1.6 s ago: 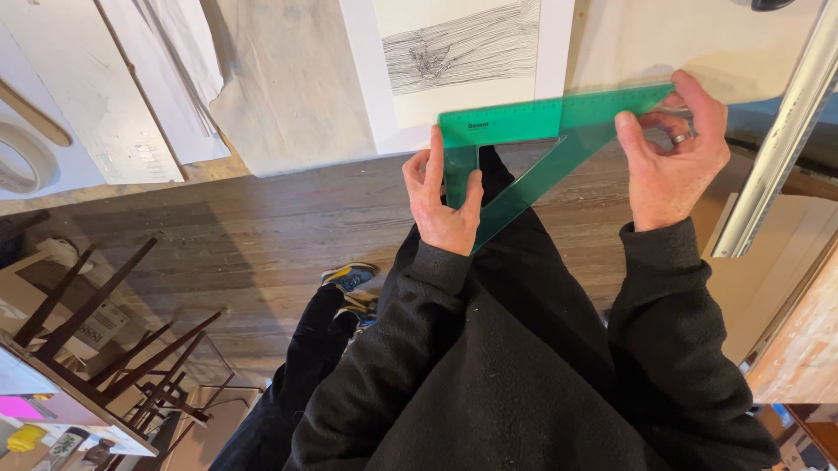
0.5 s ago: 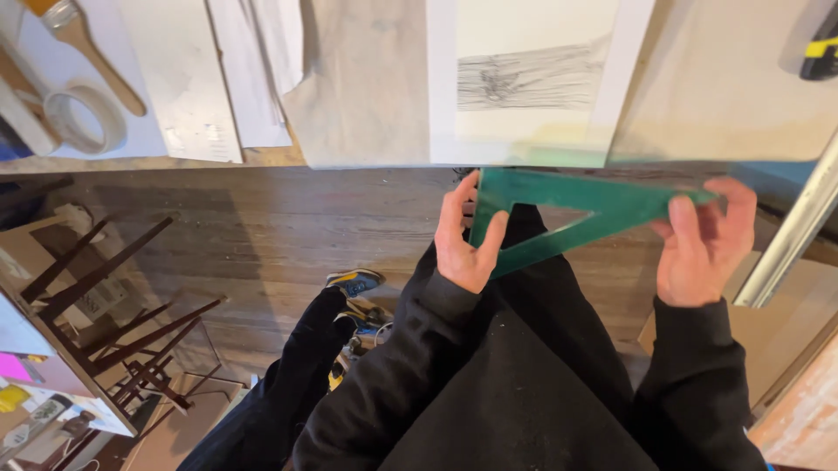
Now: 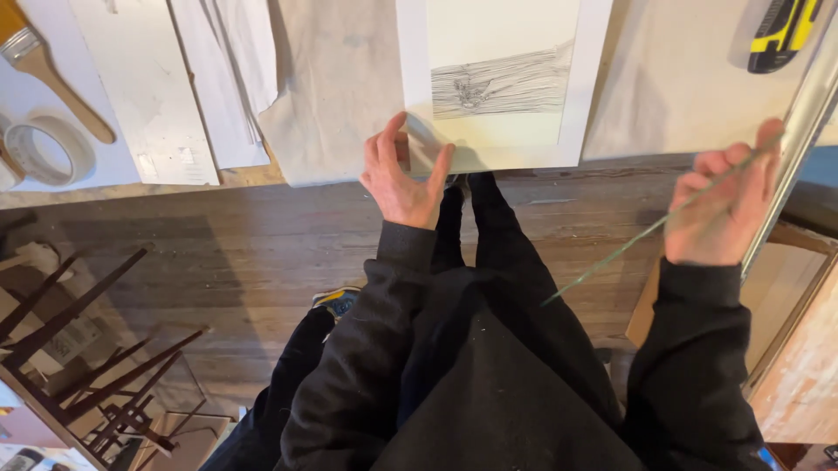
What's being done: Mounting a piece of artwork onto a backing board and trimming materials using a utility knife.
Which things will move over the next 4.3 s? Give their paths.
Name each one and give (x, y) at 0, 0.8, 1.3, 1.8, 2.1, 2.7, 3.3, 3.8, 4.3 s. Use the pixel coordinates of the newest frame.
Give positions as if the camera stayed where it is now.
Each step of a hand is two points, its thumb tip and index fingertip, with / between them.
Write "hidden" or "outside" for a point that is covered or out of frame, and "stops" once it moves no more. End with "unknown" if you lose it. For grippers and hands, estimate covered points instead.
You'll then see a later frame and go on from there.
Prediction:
green triangular set square: (642, 235) (546, 202) (387, 203) (386, 181) (385, 182) (385, 182) (386, 180) (386, 183) (472, 181)
left hand: (455, 147)/(405, 113) (488, 263)/(444, 181) (358, 200)/(381, 164) (351, 179)/(377, 140) (348, 178)/(374, 138) (349, 180)/(374, 140) (351, 178)/(376, 139) (352, 179)/(377, 140) (441, 167)/(466, 147)
right hand: (760, 159)/(775, 117) (677, 214)/(682, 201) (438, 278)/(437, 267) (439, 257)/(437, 246) (436, 256)/(435, 245) (435, 256)/(433, 245) (435, 256)/(434, 248) (435, 257)/(434, 249) (510, 256)/(509, 248)

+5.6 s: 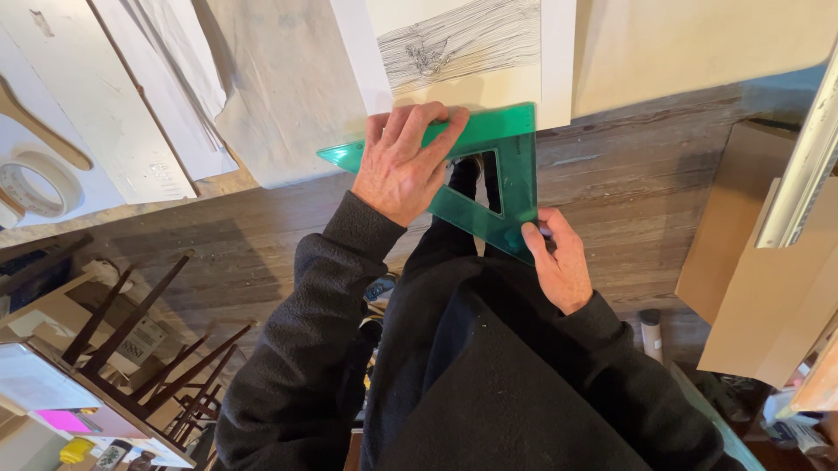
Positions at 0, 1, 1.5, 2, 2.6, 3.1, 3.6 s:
green triangular set square: (471, 150) (464, 154) (270, 212) (228, 152) (315, 172) (347, 125) (337, 111)
left hand: (444, 148)/(466, 114) (432, 156)/(454, 121) (245, 240)/(198, 214) (242, 202)/(208, 218) (348, 197)/(316, 209) (368, 159)/(338, 173) (370, 177)/(330, 170)
right hand: (528, 224)/(522, 220) (526, 231)/(521, 224) (442, 267)/(429, 249) (427, 266)/(419, 252) (388, 244)/(379, 213) (413, 211)/(406, 174) (433, 212)/(437, 172)

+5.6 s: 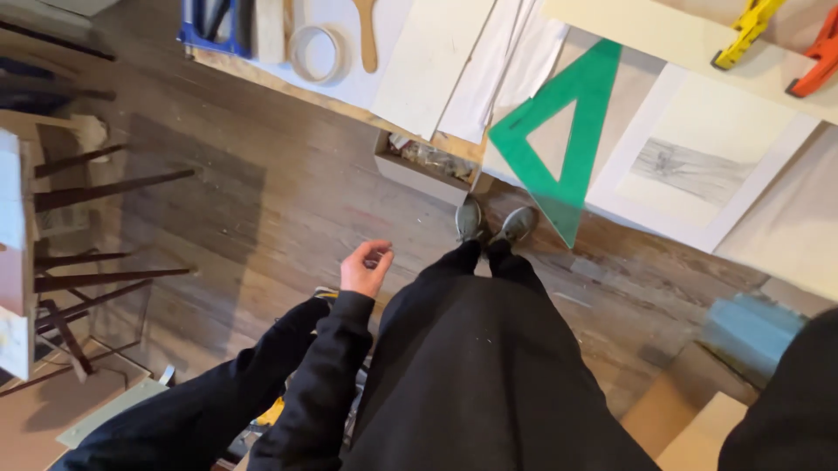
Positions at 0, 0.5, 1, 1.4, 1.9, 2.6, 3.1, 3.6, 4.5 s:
yellow and black utility knife: hidden (688, 267) (400, 203) (381, 172) (382, 162) (382, 162) (385, 163) (385, 163) (379, 155)
left hand: (391, 259)/(389, 250) (382, 250)/(382, 238) (370, 169)/(373, 156) (382, 155)/(390, 137) (393, 167)/(401, 148) (392, 169)/(403, 147) (392, 169)/(403, 146) (384, 158)/(398, 133) (378, 152)/(390, 132)

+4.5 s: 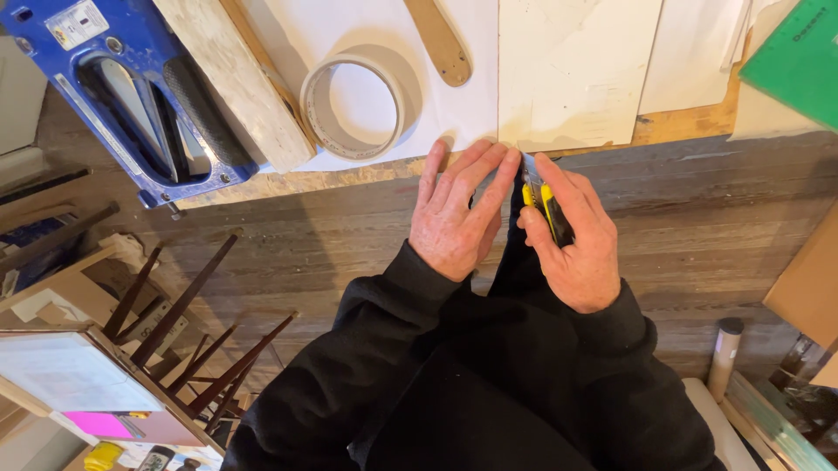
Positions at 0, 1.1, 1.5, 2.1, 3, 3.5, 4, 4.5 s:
yellow and black utility knife: (545, 209) (543, 206) (541, 207) (627, 234) outside outside outside outside
small translucent mounting corner: (526, 152) (530, 146) (526, 148) (613, 160) outside outside outside outside
left hand: (502, 185)/(520, 150) (508, 182)/(524, 145) (507, 182)/(521, 143) (511, 189)/(513, 146) outside outside outside outside
right hand: (528, 208)/(542, 157) (526, 204)/(549, 153) (518, 206)/(540, 156) (622, 231)/(663, 167) outside outside outside outside

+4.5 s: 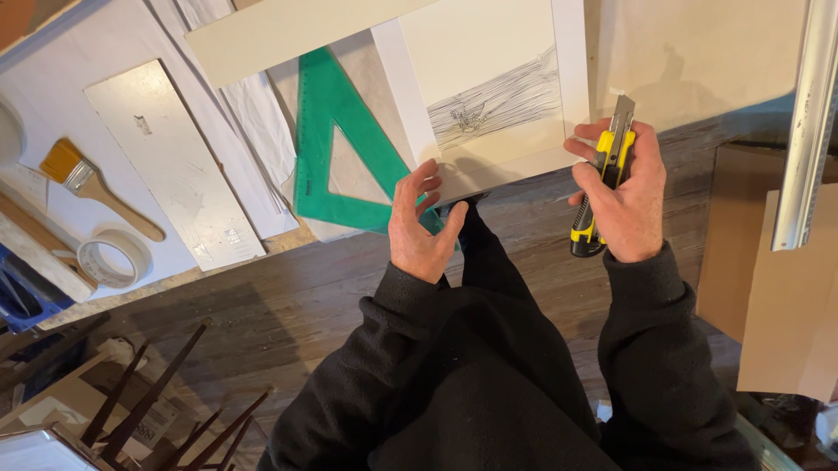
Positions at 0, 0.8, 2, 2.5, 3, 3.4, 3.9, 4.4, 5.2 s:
yellow and black utility knife: (602, 178) (607, 178) (599, 173) (591, 169) (590, 172) (590, 172) (586, 172) (588, 171) (558, 202)
small translucent mounting corner: (618, 92) (626, 88) (574, 128) (572, 128) (568, 128) (568, 127) (566, 125) (568, 127) (556, 124)
left hand: (464, 202)/(431, 161) (475, 195)/(457, 156) (531, 136)/(544, 147) (527, 152)/(546, 135) (526, 153)/(544, 137) (524, 150)/(550, 134) (527, 153)/(549, 131) stops
right hand: (584, 165)/(600, 125) (589, 162)/(606, 123) (569, 180)/(596, 129) (573, 183)/(595, 128) (575, 181)/(596, 129) (576, 183)/(599, 129) (574, 184)/(595, 131) (578, 183)/(597, 133) (544, 203)/(571, 137)

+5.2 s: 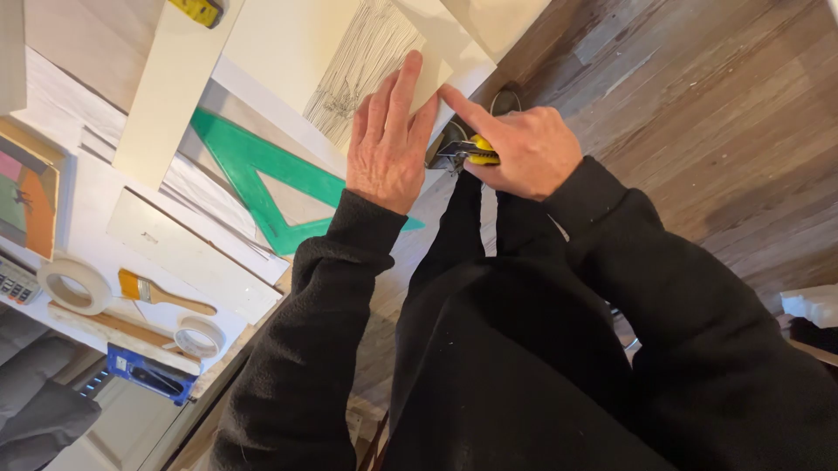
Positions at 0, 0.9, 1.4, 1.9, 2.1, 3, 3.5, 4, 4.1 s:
yellow and black utility knife: (481, 150) (489, 128) (504, 134) (464, 152) (466, 151) (526, 192) (451, 299) (344, 319) (332, 323)
left hand: (429, 115)/(432, 83) (425, 115)/(430, 87) (422, 121)/(427, 102) (391, 124)/(405, 113) (386, 126)/(401, 112) (384, 128)/(387, 115) (336, 307)/(333, 303) (307, 327)/(301, 319) (304, 326)/(297, 317)
right hand: (475, 155)/(450, 83) (486, 135)/(458, 60) (497, 140)/(474, 89) (463, 157)/(431, 94) (465, 158)/(434, 90) (505, 200)/(495, 161) (448, 313)/(439, 281) (337, 318)/(330, 291) (324, 320)/(320, 295)

